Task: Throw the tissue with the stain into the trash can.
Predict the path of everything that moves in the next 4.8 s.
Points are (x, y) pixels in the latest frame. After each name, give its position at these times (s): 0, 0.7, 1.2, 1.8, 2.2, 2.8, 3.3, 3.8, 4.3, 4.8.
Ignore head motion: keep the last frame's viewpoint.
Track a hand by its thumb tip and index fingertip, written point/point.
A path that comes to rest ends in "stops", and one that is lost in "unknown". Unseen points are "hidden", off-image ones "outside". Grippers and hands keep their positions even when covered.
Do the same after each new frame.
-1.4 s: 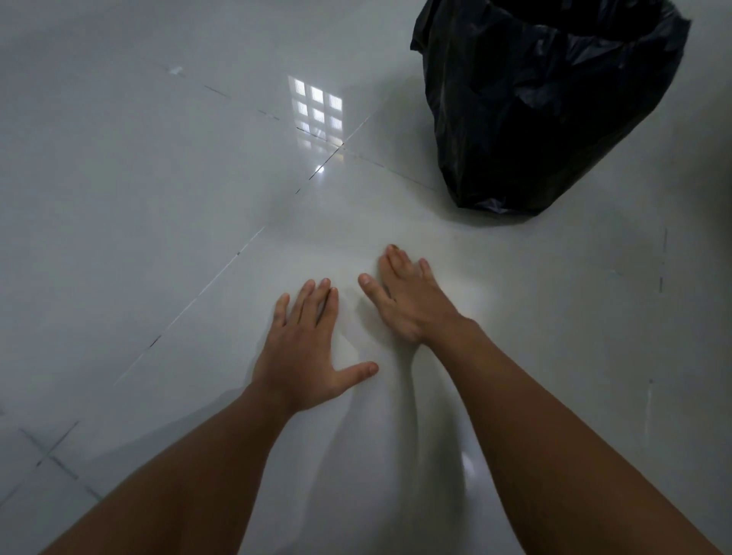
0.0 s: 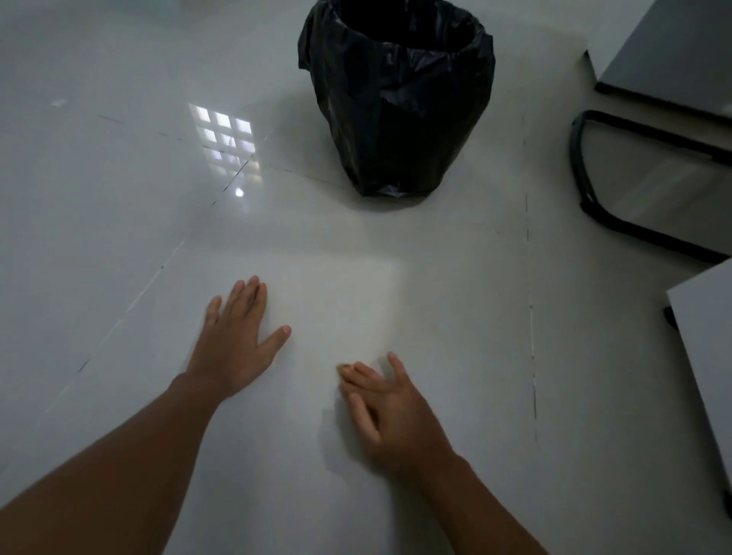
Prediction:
small stained tissue wad: (342, 368) hidden hidden hidden hidden hidden (347, 237) (366, 276) (365, 336) (305, 406)
right hand: (353, 396)/(337, 375) (379, 263)/(382, 244) (425, 277)/(431, 252) (380, 237)/(386, 220) (362, 256)/(354, 244) (370, 235)/(364, 224) (350, 256)/(342, 253) (370, 287)/(359, 274) (370, 344)/(358, 332) (312, 406)/(311, 405)

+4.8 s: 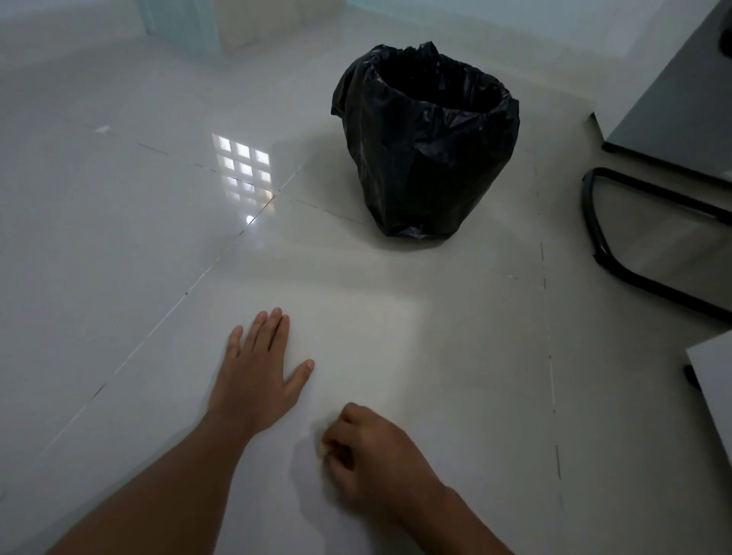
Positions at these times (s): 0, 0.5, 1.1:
small stained tissue wad: (325, 449) (377, 411) (448, 176)
left hand: (305, 362)/(280, 323) (307, 363)/(282, 324) (375, 157)/(361, 147)
right hand: (333, 450)/(331, 448) (380, 420)/(382, 420) (449, 180)/(450, 186)

